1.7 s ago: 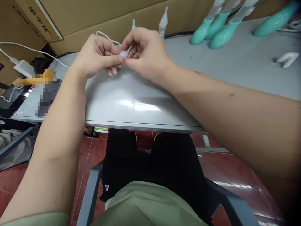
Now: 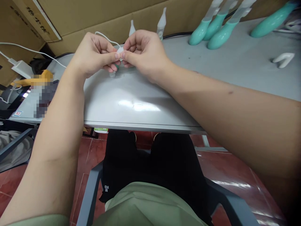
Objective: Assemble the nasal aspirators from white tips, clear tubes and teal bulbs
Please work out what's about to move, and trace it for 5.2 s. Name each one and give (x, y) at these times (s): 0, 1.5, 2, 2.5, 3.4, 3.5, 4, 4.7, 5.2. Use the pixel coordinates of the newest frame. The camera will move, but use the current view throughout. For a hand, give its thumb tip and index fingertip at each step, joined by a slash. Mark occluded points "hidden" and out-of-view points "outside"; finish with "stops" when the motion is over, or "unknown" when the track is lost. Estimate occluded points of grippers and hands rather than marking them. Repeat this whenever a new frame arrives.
white cone tip: (120, 51) (112, 82) stops
white cone tip: (132, 28) (132, 28) (136, 19) (141, 9) (159, 35) (163, 33) (165, 31) (158, 40) (155, 44)
teal bulb: hidden hidden hidden (131, 48) (132, 48) (137, 44) (136, 44) (133, 57) (132, 59)
clear tube: hidden hidden hidden (135, 32) (143, 45) (145, 42) (144, 42) (140, 55) (139, 58)
left hand: (133, 61)/(118, 58) (109, 83)/(109, 79) (124, 56)/(120, 58) (135, 52)/(136, 37) (134, 56)/(133, 61) (137, 53)/(133, 57) (145, 51)/(140, 55) (135, 50)/(135, 51) (131, 52)/(130, 50)
right hand: (122, 54)/(125, 50) (130, 66)/(124, 64) unknown

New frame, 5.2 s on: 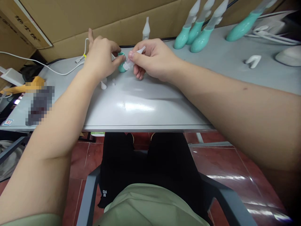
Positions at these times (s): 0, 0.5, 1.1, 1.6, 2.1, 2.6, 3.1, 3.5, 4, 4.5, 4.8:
white cone tip: (140, 51) (142, 43) (134, 51) (129, 53) (126, 81) stops
clear tube: (128, 63) (128, 56) (125, 60) (125, 58) (120, 57) (124, 58) (125, 61) (125, 62) stops
right hand: (122, 50)/(130, 60) (125, 42)/(132, 47) (121, 58)/(128, 55) (120, 52)/(129, 51) (125, 84)/(125, 82) (123, 59)/(129, 57) (131, 57)/(131, 57) (124, 62)/(129, 62) (122, 66)/(130, 64) (127, 60)/(130, 59) (125, 64)/(129, 62)

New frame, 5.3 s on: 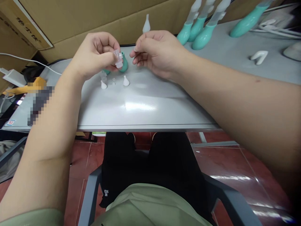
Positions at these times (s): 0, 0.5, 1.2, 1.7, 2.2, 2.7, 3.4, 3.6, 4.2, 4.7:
white cone tip: (126, 82) (126, 82) (126, 82) (126, 63) (127, 52) (128, 52) (127, 50) (127, 50) (123, 59) (123, 80)
clear tube: (119, 60) (123, 71) (124, 72) stops
left hand: (128, 64)/(119, 54) (125, 77)/(124, 71) (128, 80)/(128, 79) (127, 64)/(118, 66) (139, 64)/(127, 53) (141, 55)/(122, 61) (144, 59)/(124, 59) (146, 55)/(123, 59) (121, 64)/(125, 65) (115, 79)/(121, 81)
right hand: (131, 54)/(137, 52) (132, 76)/(129, 72) (132, 71)/(131, 71) (122, 61)/(127, 55) (129, 55)/(124, 50) (131, 55)/(128, 54) (131, 50)/(122, 54) (133, 52)/(127, 53) (133, 75)/(131, 69) (130, 84)/(129, 81)

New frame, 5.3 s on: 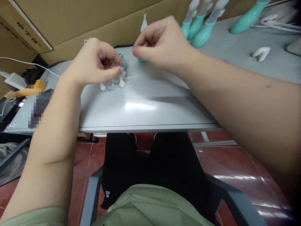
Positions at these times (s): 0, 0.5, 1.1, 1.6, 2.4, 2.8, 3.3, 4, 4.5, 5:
white cone tip: (144, 23) (150, 19) (156, 15) (143, 34) hidden hidden hidden (179, 12) (150, 31) (142, 35)
teal bulb: (142, 60) (137, 55) (131, 48) (117, 54) (120, 55) (121, 54) (125, 44) (146, 59) stops
clear tube: hidden hidden (145, 28) (130, 47) (134, 51) (136, 50) (147, 29) (156, 21) (148, 32) (138, 45)
left hand: (128, 72)/(123, 72) (130, 51)/(118, 55) (130, 55)/(124, 41) (128, 64)/(118, 64) (135, 59)/(125, 64) (138, 60)/(125, 66) (141, 48)/(130, 46) (146, 61)/(146, 50) (158, 50)/(145, 49) (146, 58)/(139, 56)

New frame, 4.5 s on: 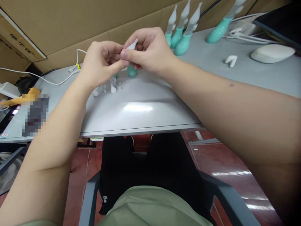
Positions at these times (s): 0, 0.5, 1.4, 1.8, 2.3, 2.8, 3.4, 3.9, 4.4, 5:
white cone tip: (132, 46) (126, 48) (142, 32) (133, 85) stops
clear tube: (132, 45) (123, 57) (123, 61) (123, 65) (125, 60) (126, 61) stops
left hand: (141, 61)/(131, 59) (132, 67)/(127, 65) (130, 74)/(126, 64) (131, 77)/(123, 69) (135, 70)/(123, 61) (141, 67)/(127, 65) (135, 68)/(132, 66) (137, 69)/(131, 64) (138, 70)/(132, 66) (138, 70)/(130, 64)
right hand: (109, 48)/(124, 52) (115, 44)/(124, 52) (138, 25)/(140, 35) (133, 91)/(133, 88) (117, 67)/(133, 63) (116, 62)/(132, 61) (116, 64)/(135, 67) (119, 67)/(134, 64) (124, 65)/(134, 64) (130, 62)/(134, 60)

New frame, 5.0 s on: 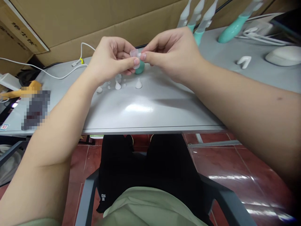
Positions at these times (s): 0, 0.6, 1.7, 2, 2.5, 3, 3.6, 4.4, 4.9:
white cone tip: (139, 84) (139, 84) (139, 84) (139, 84) (137, 86) (141, 58) (141, 53) (143, 56) (141, 52)
clear tube: (135, 58) (137, 60) (138, 74) stops
left hand: (147, 66)/(138, 59) (143, 67)/(143, 61) (132, 81)/(139, 73) (137, 76)/(145, 72) (135, 88)/(134, 87) (149, 63)/(131, 63) (150, 65)/(137, 66) (153, 65)/(138, 68) (159, 85)/(158, 66)
right hand: (138, 58)/(143, 55) (137, 65)/(146, 60) (150, 74)/(146, 71) (146, 71)/(147, 66) (150, 70)/(145, 69) (130, 73)/(136, 54) (137, 58)/(141, 54) (131, 70)/(146, 54) (140, 58)/(142, 54)

